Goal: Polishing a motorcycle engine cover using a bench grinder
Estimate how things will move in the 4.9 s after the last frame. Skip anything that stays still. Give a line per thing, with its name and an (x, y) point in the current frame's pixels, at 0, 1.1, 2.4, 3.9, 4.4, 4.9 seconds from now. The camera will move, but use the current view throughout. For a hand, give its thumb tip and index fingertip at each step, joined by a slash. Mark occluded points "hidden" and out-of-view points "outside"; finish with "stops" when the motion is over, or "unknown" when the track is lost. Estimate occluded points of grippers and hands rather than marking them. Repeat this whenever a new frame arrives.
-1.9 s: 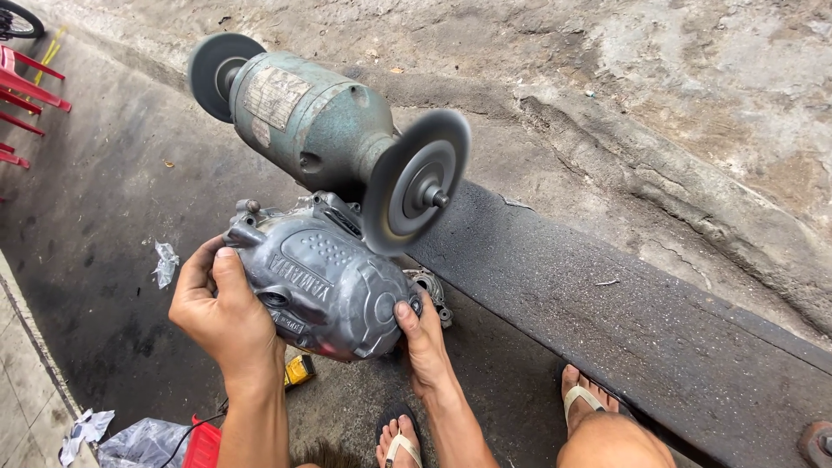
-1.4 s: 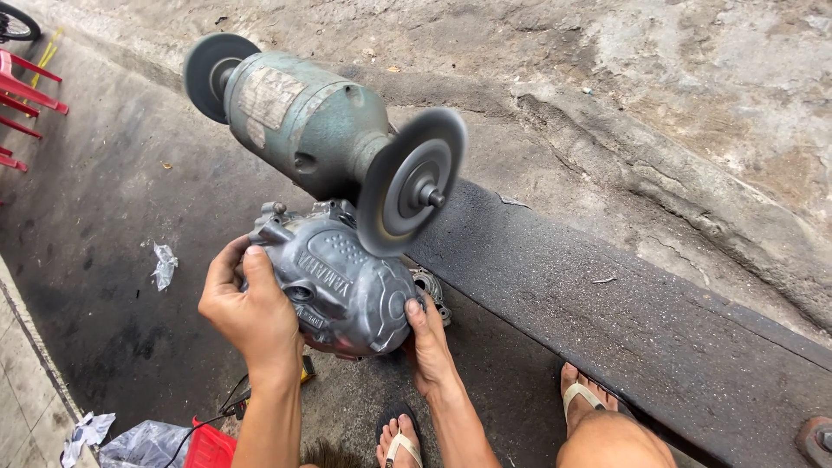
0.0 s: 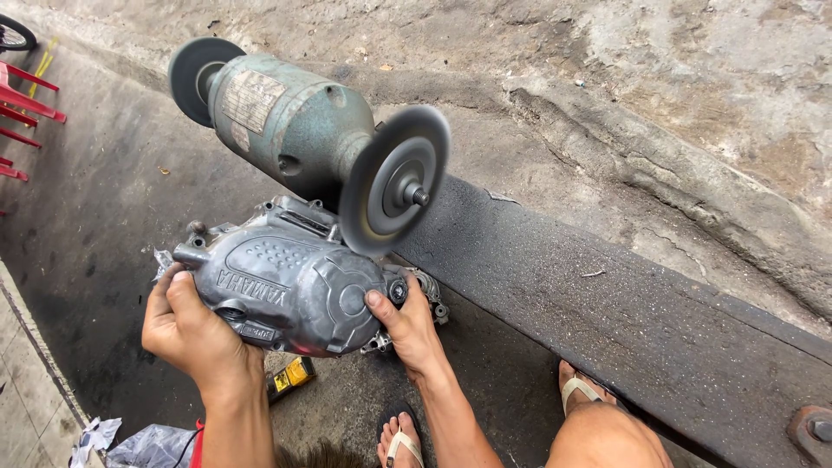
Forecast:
gray metal Yamaha engine cover: (294, 282) (282, 282) (402, 333) (317, 402) (363, 347) (363, 350)
left hand: (182, 282)/(187, 259) (175, 287)/(192, 270) (317, 308)/(322, 232) (175, 405)/(184, 335) (302, 280)/(303, 263) (313, 342)/(335, 319)
right hand: (367, 302)/(391, 268) (356, 297)/(390, 264) (438, 408)/(484, 343) (464, 382)/(399, 327) (380, 389)/(429, 270) (409, 326)/(390, 311)

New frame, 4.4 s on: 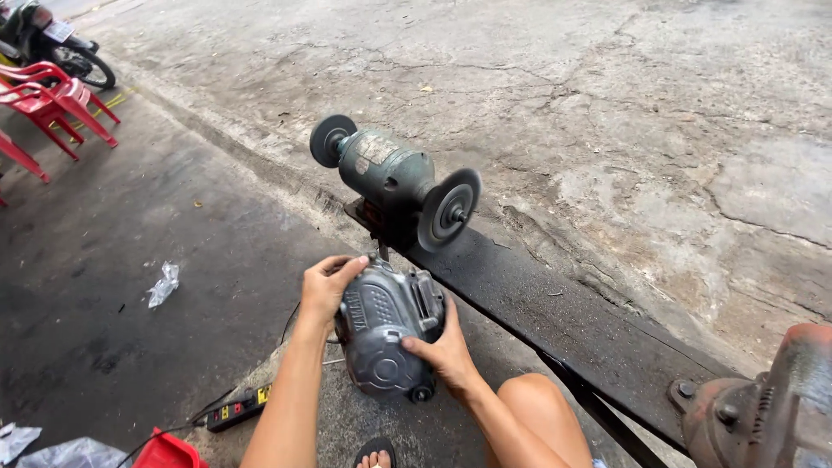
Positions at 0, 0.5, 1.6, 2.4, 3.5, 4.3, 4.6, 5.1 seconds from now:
gray metal Yamaha engine cover: (387, 325) (387, 327) (393, 313) (396, 302) (399, 303) (413, 303) (410, 298) (404, 301)
left hand: (365, 264)/(360, 260) (366, 302)/(370, 303) (374, 289)/(366, 289) (381, 261)/(379, 289) (381, 275)/(386, 288) (401, 261)/(400, 287) (401, 256)/(398, 284) (390, 259)/(389, 281)
right hand: (402, 345)/(440, 289) (428, 311)/(402, 316) (412, 313)/(454, 300) (395, 291)/(446, 277) (398, 317)/(455, 284) (411, 292)/(462, 271) (406, 287)/(456, 270) (403, 295)/(455, 275)

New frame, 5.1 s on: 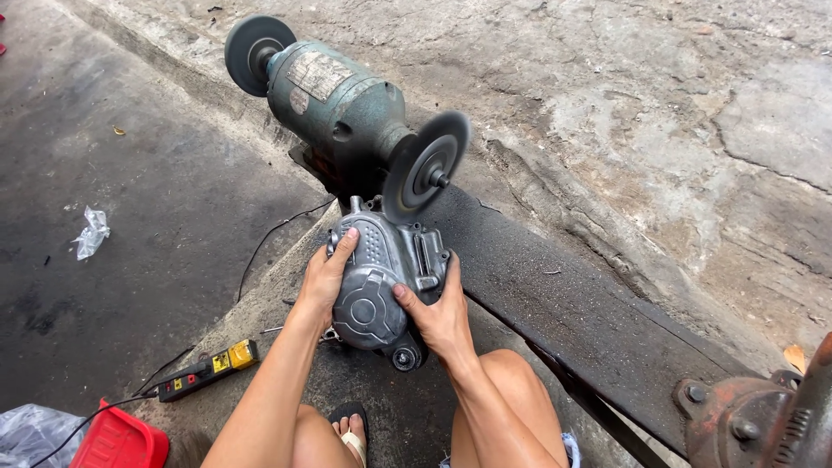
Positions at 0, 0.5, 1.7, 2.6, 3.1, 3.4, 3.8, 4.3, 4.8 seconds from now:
gray metal Yamaha engine cover: (381, 282) (383, 286) (361, 279) (365, 282) (372, 280) (379, 284) (372, 286) (364, 276) (359, 271)
left hand: (362, 230)/(362, 253) (376, 243)/(365, 253) (327, 237)/(332, 249) (333, 239)/(345, 254) (337, 233)/(349, 241) (341, 236)/(360, 248) (337, 243)/(351, 256) (342, 226)/(350, 243) (342, 228)/(340, 235)
right hand: (381, 283)/(443, 247) (382, 279)/(445, 253) (372, 277)/(424, 245) (395, 287)/(431, 256) (394, 269)/(426, 248) (403, 279)/(435, 255) (396, 274)/(426, 253) (391, 269)/(424, 253) (390, 269)/(422, 254)

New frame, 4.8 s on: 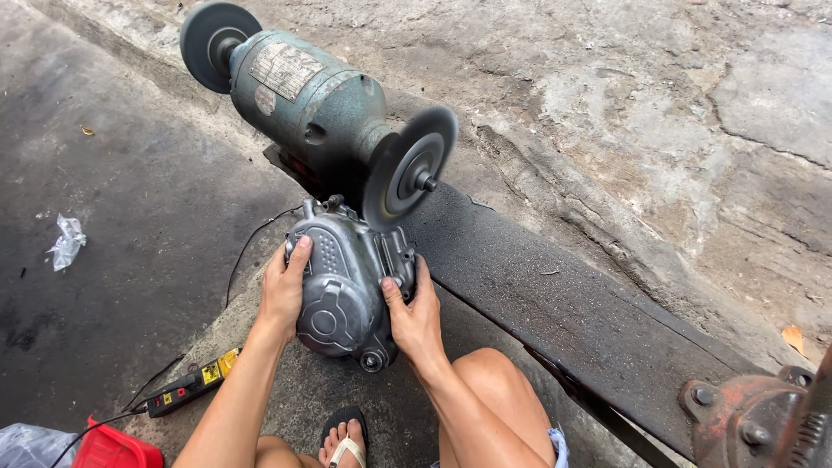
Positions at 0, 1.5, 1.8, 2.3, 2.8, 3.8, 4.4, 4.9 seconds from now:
gray metal Yamaha engine cover: (345, 285) (338, 282) (336, 282) (333, 284) (342, 279) (360, 303) (370, 307) (349, 292)
left hand: (321, 241)/(322, 245) (284, 242)/(303, 252) (282, 241)/(300, 253) (296, 242)/(311, 258) (332, 242)/(289, 239) (335, 266)/(326, 248) (364, 259)/(306, 258) (357, 248)/(284, 237)
right hand: (377, 281)/(412, 260) (358, 276)/(394, 257) (358, 276)/(392, 259) (361, 283)/(393, 266) (389, 269)/(403, 264) (387, 307)/(419, 286) (412, 291)/(411, 285) (387, 271)/(389, 269)

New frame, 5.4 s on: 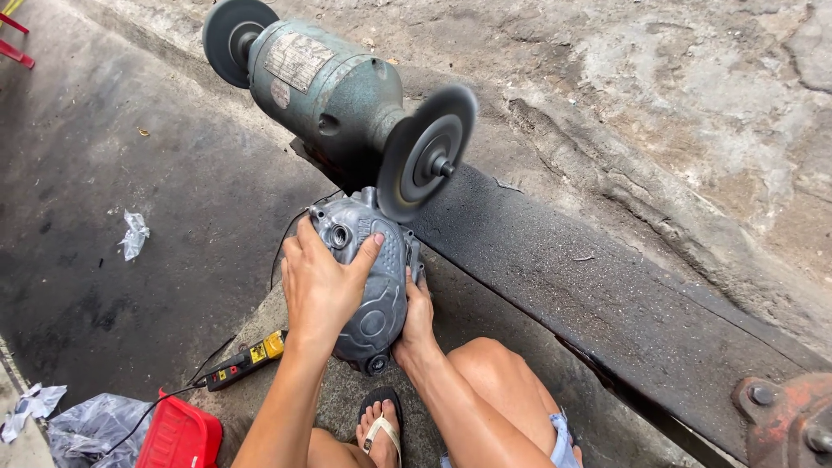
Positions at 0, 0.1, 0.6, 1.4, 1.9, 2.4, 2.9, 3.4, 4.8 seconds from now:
left hand: (380, 237)/(311, 221) (384, 240)/(313, 222) (394, 256)/(317, 213) (390, 258)/(315, 216) (388, 257)/(315, 217) (381, 244)/(311, 217) (391, 256)/(323, 227) (396, 260)/(325, 226) (381, 252)/(310, 226)
right hand: (404, 263)/(401, 264) (405, 264)/(403, 266) (405, 264)/(398, 266) (405, 260)/(396, 266) (404, 256)/(399, 263) (407, 243)/(417, 252) (408, 248)/(421, 259) (413, 258)/(420, 270) (402, 242)/(414, 247)

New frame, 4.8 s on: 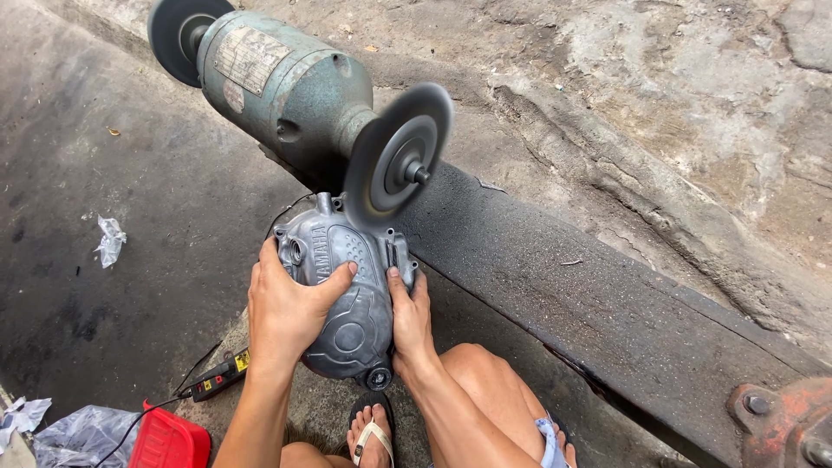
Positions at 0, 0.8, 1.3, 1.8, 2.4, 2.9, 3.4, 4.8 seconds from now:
gray metal Yamaha engine cover: (347, 290) (348, 288) (354, 291) (355, 286) (359, 297) (357, 295) (348, 327) (398, 323)
left hand: (356, 271)/(279, 243) (358, 271)/(283, 240) (366, 270)/(292, 237) (368, 265)/(295, 234) (383, 274)/(306, 231) (381, 274)/(302, 228) (321, 293)/(324, 255) (359, 262)/(381, 281)
right hand: (377, 261)/(394, 261) (378, 261)/(398, 261) (385, 259)/(401, 266) (390, 261)/(401, 268) (403, 288)/(386, 286) (403, 287)/(394, 283) (385, 340)/(401, 323) (438, 312)/(435, 322)

